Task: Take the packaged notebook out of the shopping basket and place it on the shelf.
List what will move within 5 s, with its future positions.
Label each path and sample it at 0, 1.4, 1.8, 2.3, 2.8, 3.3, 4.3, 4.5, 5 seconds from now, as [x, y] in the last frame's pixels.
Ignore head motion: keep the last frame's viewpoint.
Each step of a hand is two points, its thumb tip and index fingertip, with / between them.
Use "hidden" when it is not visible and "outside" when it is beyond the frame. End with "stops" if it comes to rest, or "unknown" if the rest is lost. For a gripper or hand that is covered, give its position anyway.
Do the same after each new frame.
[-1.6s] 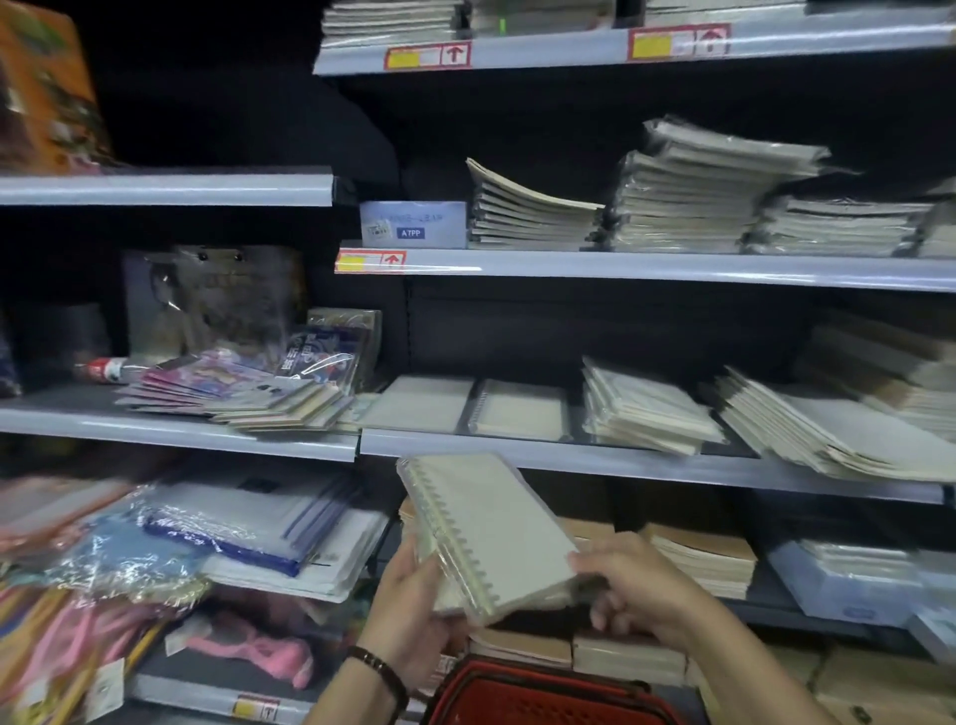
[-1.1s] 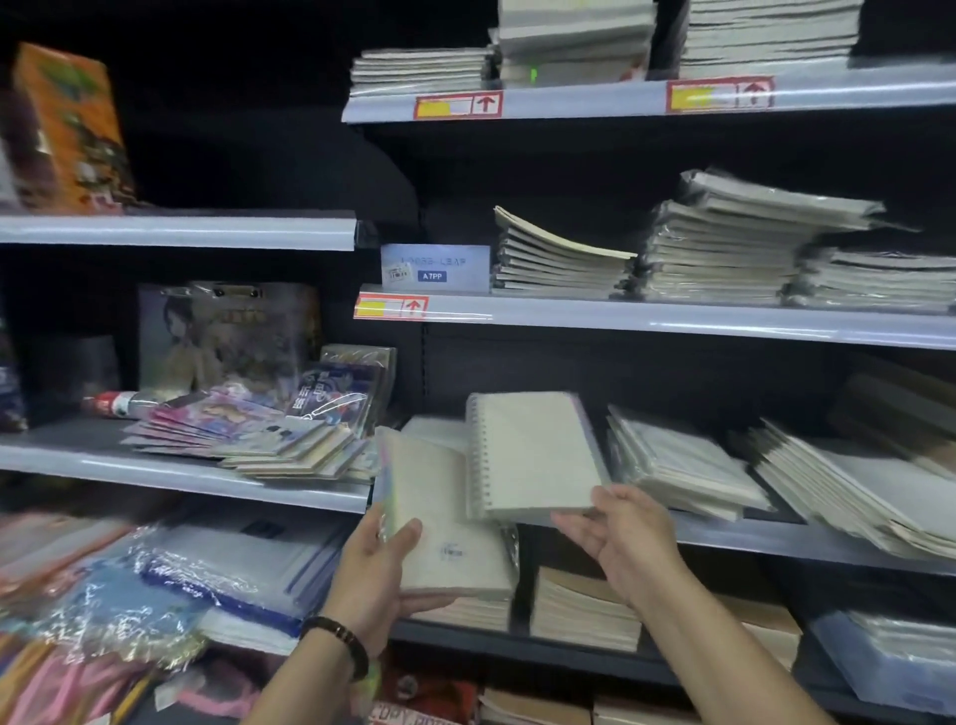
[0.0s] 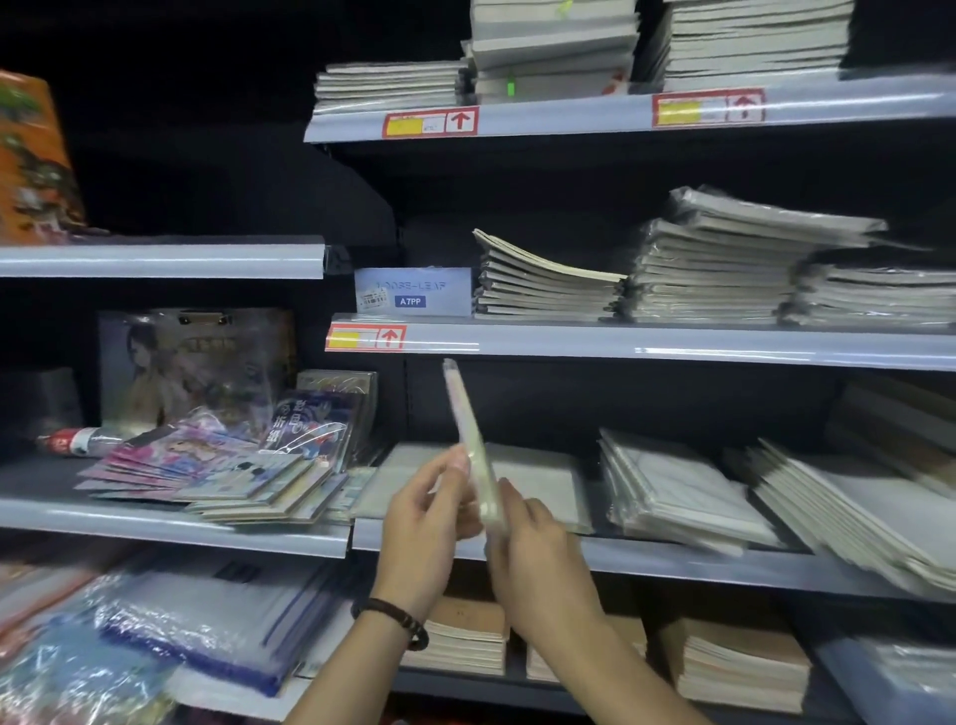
wrapped cream spiral notebook: [475, 448] [531, 484] stops
left hand: [463, 462]/[480, 454] outside outside outside outside outside outside outside outside/[515, 719]
right hand: [491, 528]/[499, 478] outside outside outside outside outside outside outside outside

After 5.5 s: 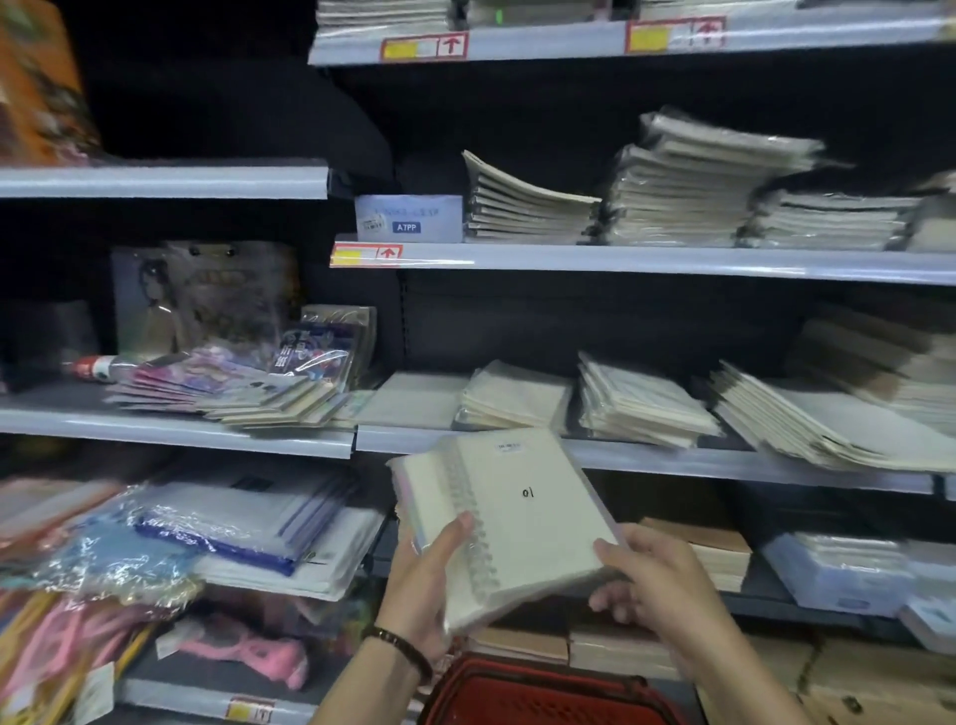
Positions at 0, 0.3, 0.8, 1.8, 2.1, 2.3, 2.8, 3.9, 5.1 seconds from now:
wrapped spiral notebook with small black logo: [530, 511] [537, 439] [515, 376] [549, 379] hidden hidden hidden hidden hidden
wrapped spiral notebook with pastel tabs: [426, 501] [446, 489] [443, 452] [471, 371] [489, 382] [504, 364] [518, 376] hidden hidden
left hand: [481, 527]/[472, 505] [451, 482]/[438, 452] [423, 453]/[420, 434] [433, 407]/[437, 428] [456, 421]/[450, 400] [462, 373]/[456, 370] [478, 351]/[466, 351] outside outside
right hand: [597, 547]/[589, 545] [603, 459]/[596, 453] [552, 388]/[555, 388] [479, 398]/[483, 401] [549, 400]/[554, 393] [550, 410]/[556, 389] [545, 401]/[567, 388] outside outside

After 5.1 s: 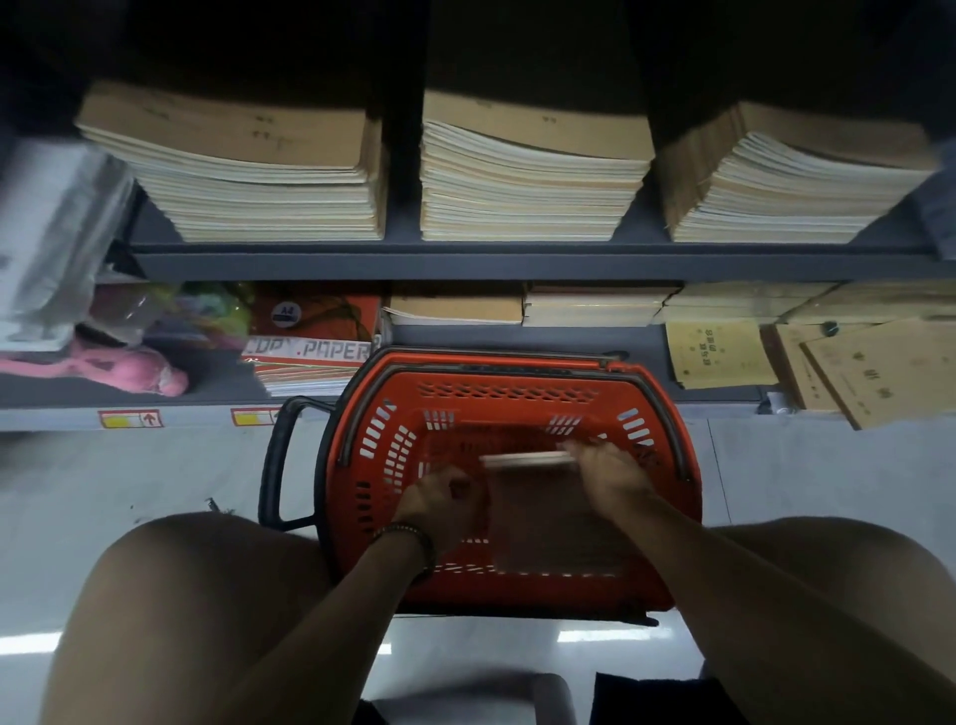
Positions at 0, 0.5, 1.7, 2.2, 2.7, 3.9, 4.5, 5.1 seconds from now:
thin wrapped white spiral notebook: [530, 460] [481, 475] hidden hidden hidden hidden hidden hidden
thin wrapped white notebook: hidden [495, 499] outside hidden hidden hidden outside outside
left hand: [476, 483]/[476, 487] [457, 472]/[472, 454] outside unknown
right hand: [588, 478]/[566, 435] [548, 506]/[546, 448] outside/[440, 358] unknown

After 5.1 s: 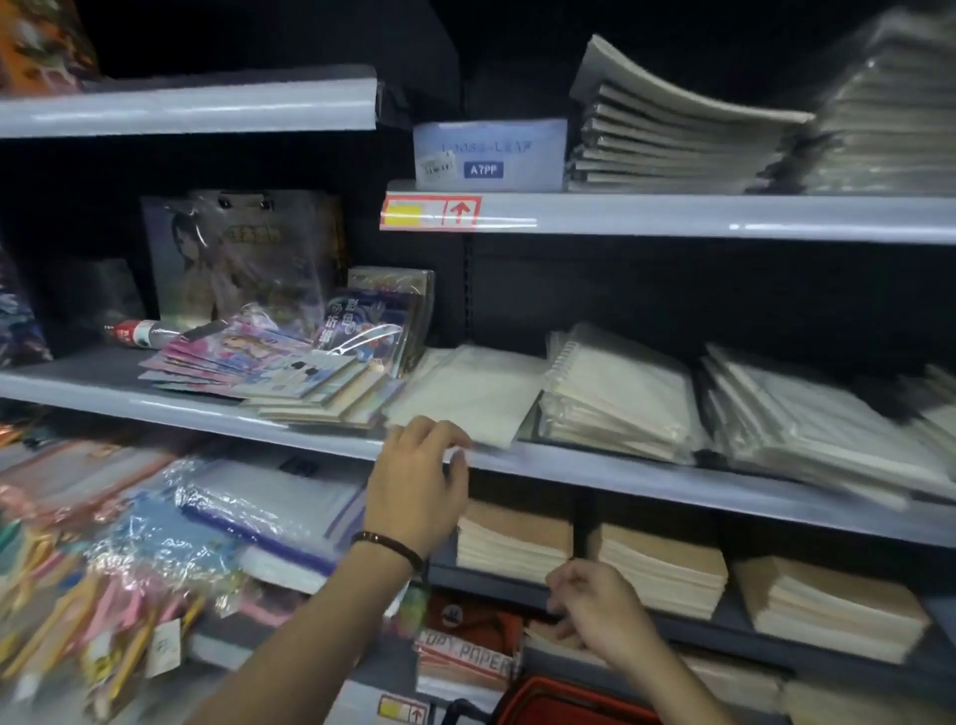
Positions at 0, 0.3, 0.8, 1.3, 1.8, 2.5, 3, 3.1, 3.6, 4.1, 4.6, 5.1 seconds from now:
wrapped white notebook with black curve: hidden hidden hidden outside outside outside [623, 690] [609, 699] [510, 649] [437, 442] [453, 390] [443, 386]
thin wrapped white notebook: hidden hidden hidden hidden outside [522, 700] [536, 720] [476, 654] [370, 600] [298, 489] [290, 443] [348, 416]
left hand: [452, 456]/[462, 445] [563, 705]/[571, 699] outside outside outside outside [514, 723]/[511, 674] [511, 710]/[513, 661] [383, 649]/[391, 595] [224, 503]/[236, 465] [205, 455]/[217, 422] [272, 417]/[283, 387]
right hand: [564, 592]/[548, 595] [633, 720]/outside outside outside outside outside outside/[601, 709] outside [619, 707]/[602, 699] [520, 474]/[505, 466] [493, 426]/[504, 409] [444, 394]/[470, 375]

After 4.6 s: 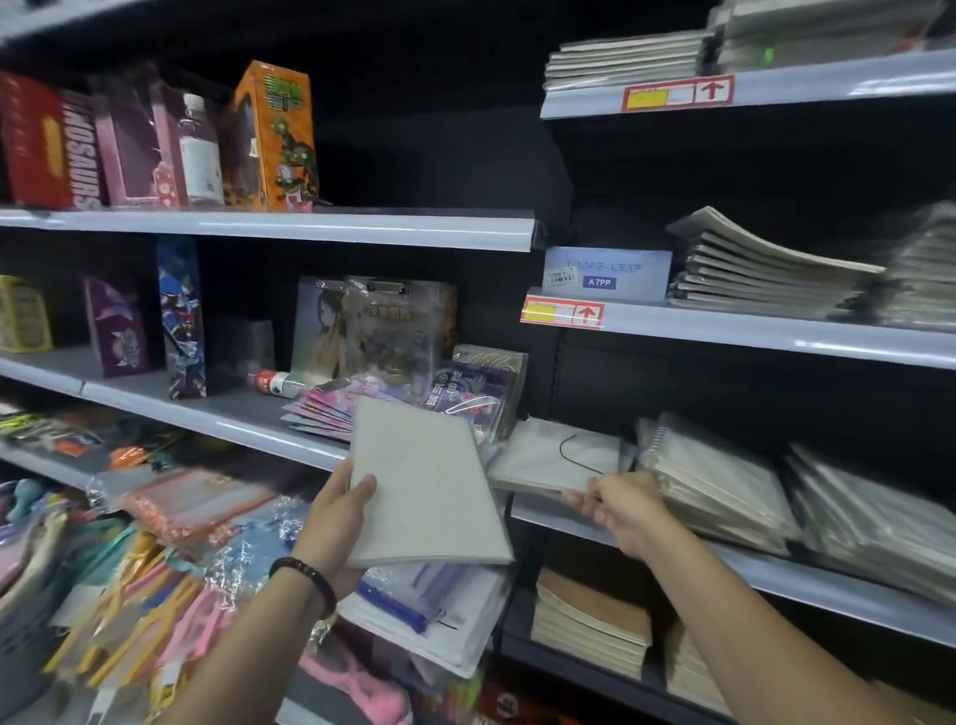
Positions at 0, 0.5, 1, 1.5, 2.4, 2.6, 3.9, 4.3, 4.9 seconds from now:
wrapped white notebook with black curve: [559, 456] [572, 448] [620, 447] hidden hidden hidden hidden hidden hidden
thin wrapped white notebook: [426, 483] [475, 466] [541, 422] [550, 448] [561, 461] stops
left hand: [370, 482]/[381, 457] [425, 458]/[434, 435] [532, 484]/[541, 489] [494, 462]/[484, 445] [604, 596]/[619, 591] outside outside outside outside
right hand: [593, 492]/[600, 479] [574, 454]/[587, 442] [565, 461]/[564, 472] [594, 508]/[585, 472] [644, 648]/[633, 636] outside outside outside outside

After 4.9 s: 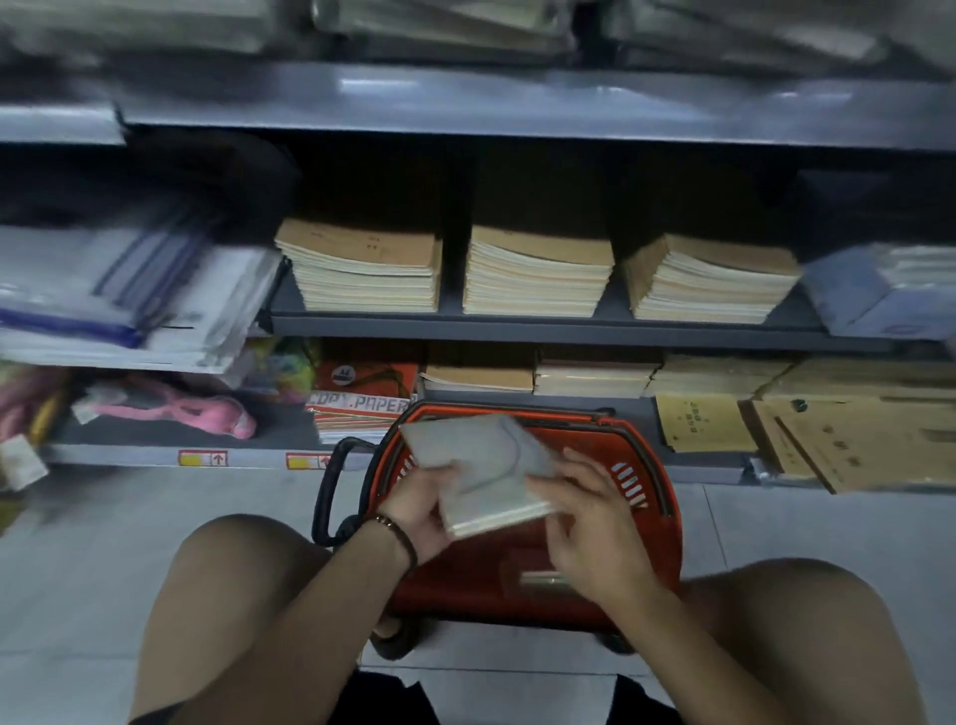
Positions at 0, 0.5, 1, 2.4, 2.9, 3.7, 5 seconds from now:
wrapped white notebook with black curve: [481, 468] [489, 434] [392, 421] outside outside outside hidden
thin wrapped white notebook: [496, 522] [434, 544] [339, 499] outside outside outside outside
left hand: [466, 472]/[478, 463] [389, 435]/[381, 424] [316, 417]/[317, 380] outside outside outside [317, 272]/[331, 257]
right hand: [553, 514]/[528, 479] [580, 443]/[576, 421] [398, 533]/[388, 439] outside outside outside [434, 291]/[418, 305]

